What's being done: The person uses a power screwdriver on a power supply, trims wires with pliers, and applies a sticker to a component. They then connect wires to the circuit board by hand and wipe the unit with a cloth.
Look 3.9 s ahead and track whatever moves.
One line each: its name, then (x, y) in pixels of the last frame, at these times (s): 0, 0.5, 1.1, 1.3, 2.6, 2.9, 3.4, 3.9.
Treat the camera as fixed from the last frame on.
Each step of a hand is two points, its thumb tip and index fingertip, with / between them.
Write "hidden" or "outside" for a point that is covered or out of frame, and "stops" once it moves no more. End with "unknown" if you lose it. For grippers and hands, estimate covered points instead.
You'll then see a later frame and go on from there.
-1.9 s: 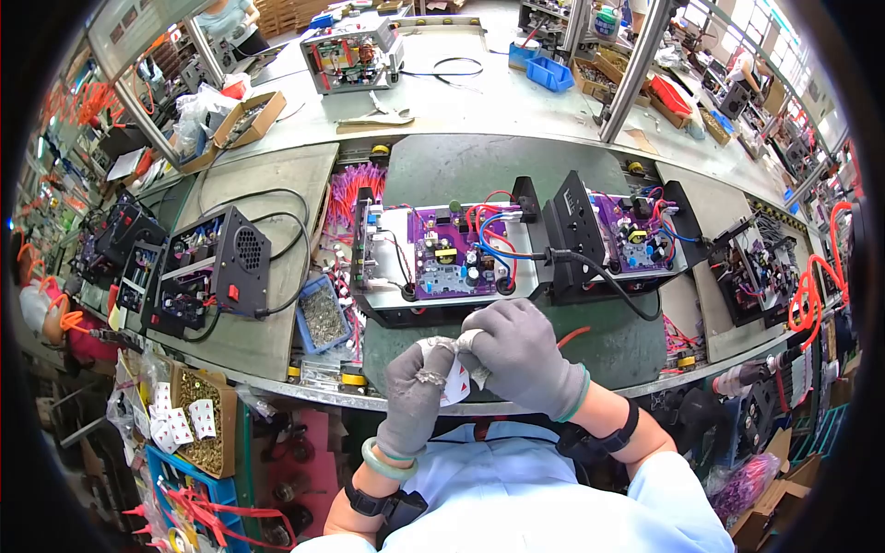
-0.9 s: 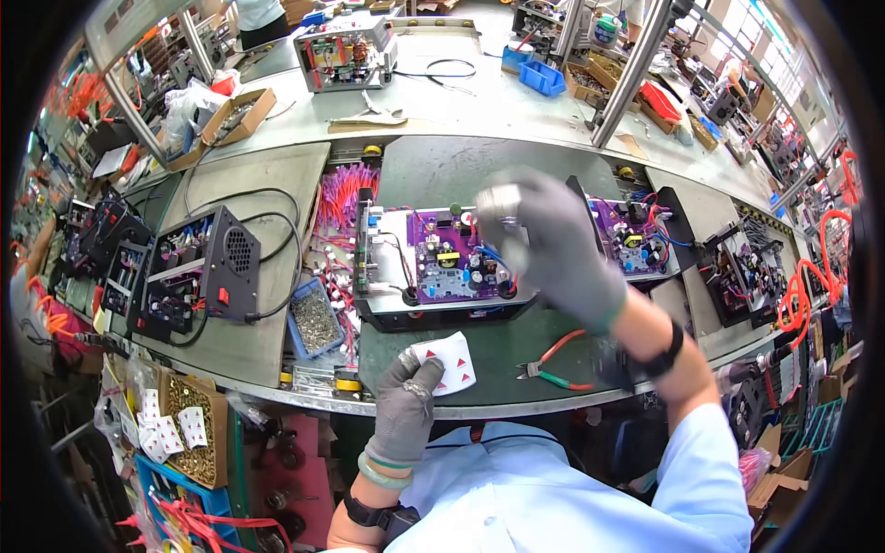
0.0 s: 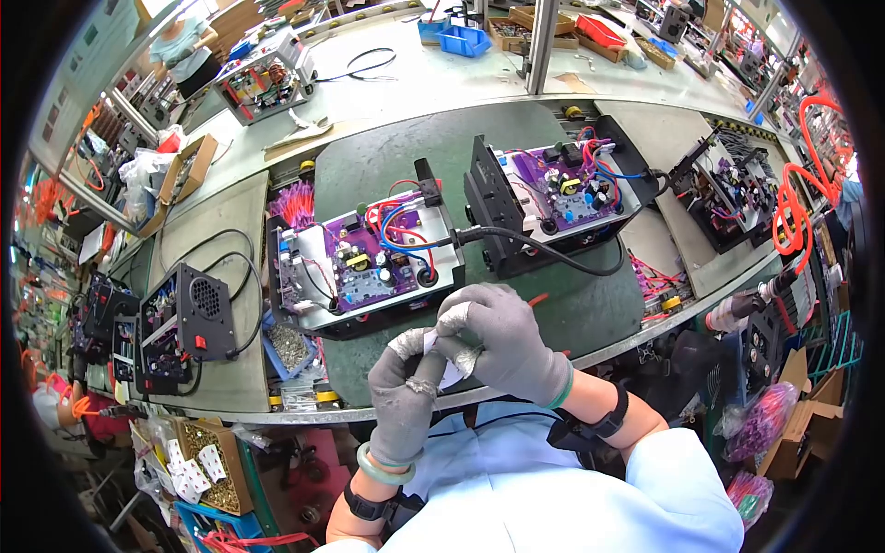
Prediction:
white sticker sheet with red triangles: (444, 364) (455, 375) (462, 364) (412, 371) (207, 471) stops
open black power supply with power cord: (560, 194) (560, 194) (560, 194) (560, 194) (548, 196) (547, 198) (547, 169) (528, 181)
left hand: (437, 350)/(439, 336) (434, 334)/(448, 341) (447, 356)/(442, 353) (399, 369)/(396, 364) (228, 274)/(202, 235) (311, 214)/(302, 190) (381, 196)/(365, 218) (411, 277)/(370, 275)
right hand: (441, 340)/(450, 327) (457, 358)/(457, 347) (575, 153)/(575, 146) (576, 148)/(570, 138) (538, 133)/(556, 148) (525, 133)/(552, 150) (549, 138)/(563, 148) (740, 244)/(757, 217)

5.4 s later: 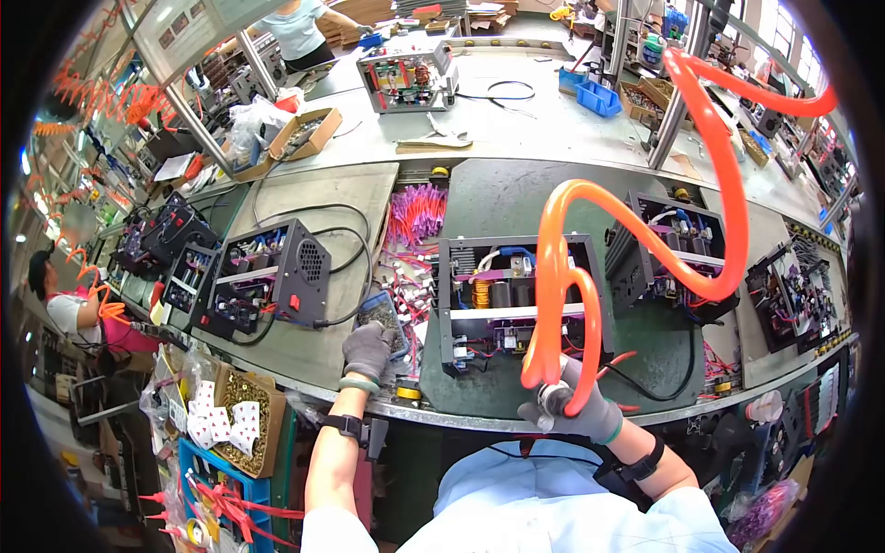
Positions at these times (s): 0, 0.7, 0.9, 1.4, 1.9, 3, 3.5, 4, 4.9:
silver pneumatic screwdriver: (556, 400) (619, 359) (635, 358) (641, 352) (659, 375) (434, 212) (423, 220) (728, 323) (720, 317)
left hand: (391, 333)/(381, 337) (412, 363)/(437, 362) (439, 362)/(459, 348) (443, 359)/(473, 357) (457, 351)/(493, 363) (469, 325)/(434, 310) (468, 326)/(434, 314) (384, 335)/(384, 332) (366, 321)/(367, 318)
right hand: (524, 417)/(529, 362) (536, 416)/(538, 323) (574, 403)/(576, 299) (591, 385)/(594, 293) (597, 429)/(599, 339) (386, 267)/(387, 228) (381, 268)/(387, 237) (719, 372)/(715, 231) (723, 329)/(706, 232)

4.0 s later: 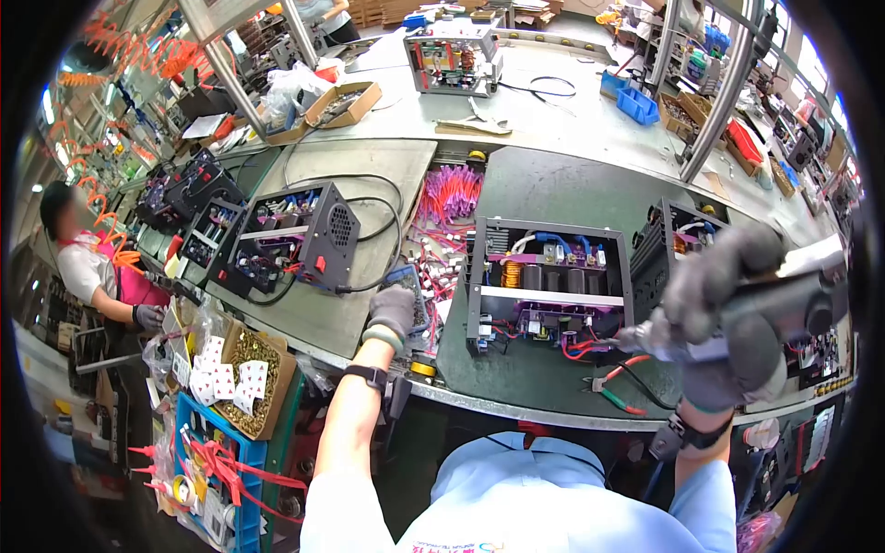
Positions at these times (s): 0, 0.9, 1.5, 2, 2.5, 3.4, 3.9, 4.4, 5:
silver pneumatic screwdriver: (761, 307) (746, 313) (815, 350) (833, 359) (774, 189) (699, 161) (832, 343) (764, 429) (795, 409)
left hand: (404, 309)/(404, 306) (390, 292)/(390, 289) (674, 295)/(681, 319) (712, 294)/(713, 319) (678, 271)/(646, 249) (669, 265)/(645, 249) (669, 265)/(649, 252) (680, 251)/(649, 237) (430, 320)/(420, 290)
right hand: (751, 352)/(753, 223) (749, 323)/(739, 234) (802, 364)/(826, 301) (813, 373)/(827, 331) (750, 178)/(760, 162) (684, 173)/(687, 161) (808, 341)/(814, 315) (741, 414)/(751, 412) (736, 414)/(763, 396)

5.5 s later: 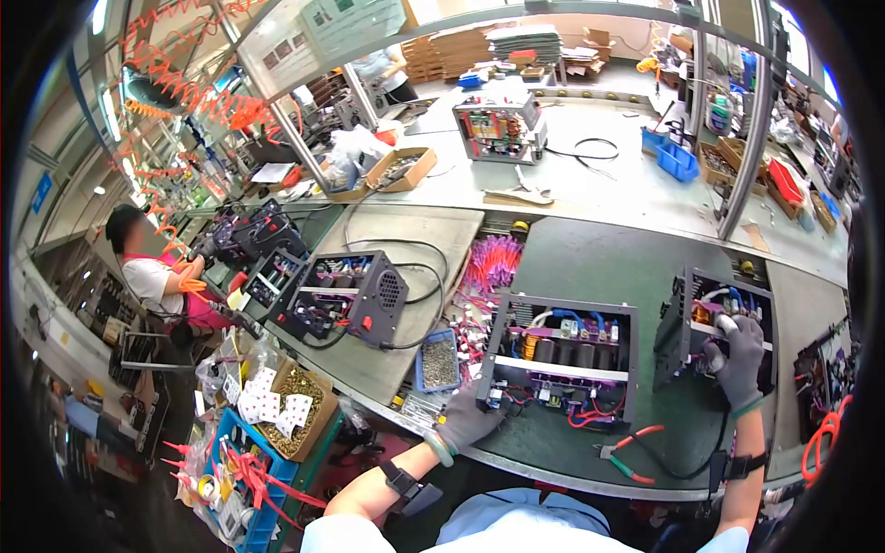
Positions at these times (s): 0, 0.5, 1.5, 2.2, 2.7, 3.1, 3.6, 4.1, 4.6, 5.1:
open black power supply with power cord: (560, 364) (578, 274) (372, 199) (359, 202) (359, 202) (359, 202) (359, 202) hidden hidden hidden
open black power supply with power cord: (714, 335) (714, 325) (714, 325) (638, 300) (526, 221) (429, 204) stops
red and green handled pliers: (624, 453) (624, 453) (624, 453) (624, 453) (624, 453) (624, 453) (624, 453) (624, 453) (595, 451) (712, 407)
left hand: (508, 405)/(496, 383) (515, 267)/(512, 265) (323, 218)/(293, 212) (616, 260)/(606, 268) (489, 170)/(486, 170) (404, 195)/(384, 187) (544, 324)/(563, 293) (422, 264)/(437, 249) (314, 271)/(317, 276) (464, 328)/(464, 300)
right hand: (712, 344)/(725, 321) (656, 372)/(685, 329) (509, 343)/(498, 312) (627, 408)/(671, 381) (570, 261)/(569, 250) (467, 241)/(476, 204) (524, 370)/(526, 340) (719, 296)/(735, 265) (608, 465)/(617, 435) (724, 382)/(726, 390)

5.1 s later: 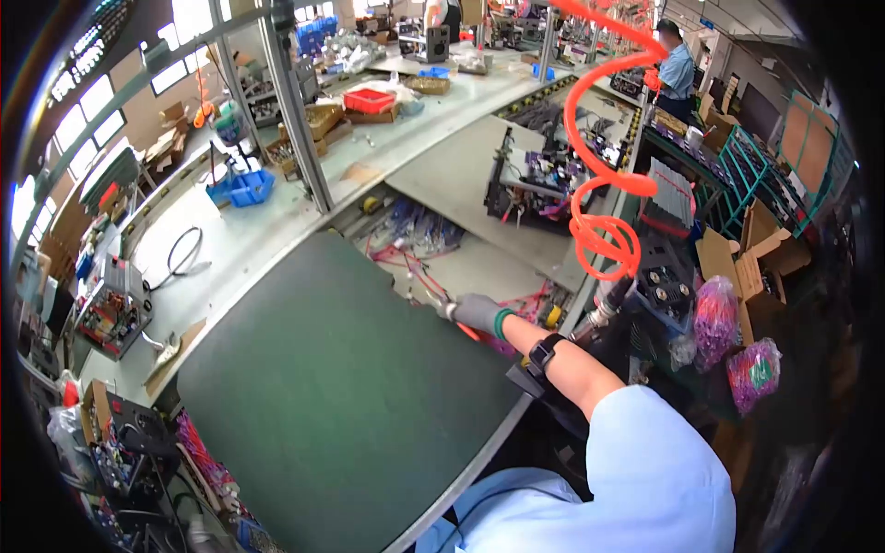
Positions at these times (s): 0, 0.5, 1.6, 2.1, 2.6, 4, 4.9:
red and green handled pliers: (459, 319) (477, 329) hidden hidden hidden hidden hidden
dark green work board: (339, 394) (339, 394) (362, 362) (339, 385) hidden hidden hidden
grey work board: (491, 180) (491, 180) (491, 180) (491, 180) (491, 180) (454, 237) (402, 327)
open power supply with purple circuit board: (536, 182) (536, 182) (536, 182) (536, 182) (536, 182) (472, 256) (333, 390)
open power supply with purple circuit board: (588, 149) (588, 149) (588, 149) (588, 149) (588, 149) (559, 187) (518, 260)
left hand: (228, 534)/(202, 519) (279, 524)/(262, 520) (306, 494)/(303, 497) (266, 528)/(257, 529) unknown
right hand: (438, 309)/(449, 305) (509, 235)/(509, 221) (480, 311)/(477, 281) (492, 322)/(481, 292) unknown

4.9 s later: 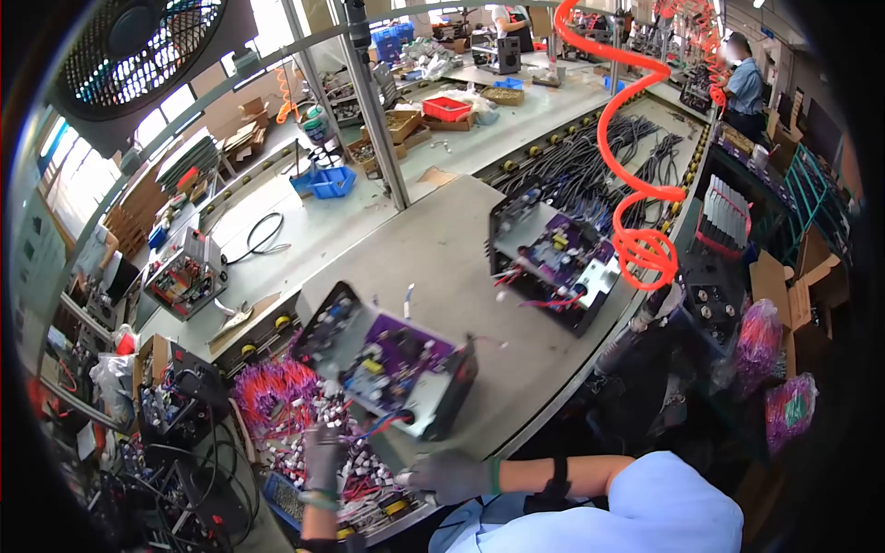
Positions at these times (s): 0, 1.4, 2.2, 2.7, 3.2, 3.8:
red and green handled pliers: hidden hidden (555, 289) (347, 513) (392, 510) (463, 434)
grey work board: (456, 311) (367, 403) (346, 413) stops
open power supply with purple circuit board: (387, 362) (277, 466) (270, 477) stops
open power supply with purple circuit board: (556, 256) (419, 361) stops
left hand: (332, 425)/(333, 428) (292, 525)/(278, 511) (293, 539)/(282, 537) (330, 529)/(326, 532) (342, 532)/(344, 533) (420, 450)/(429, 450)
right hand: (429, 487)/(410, 472) (524, 319)/(519, 286) (558, 321)/(522, 311) (369, 518)/(358, 501) (410, 517)/(405, 505) (468, 452)/(475, 442)

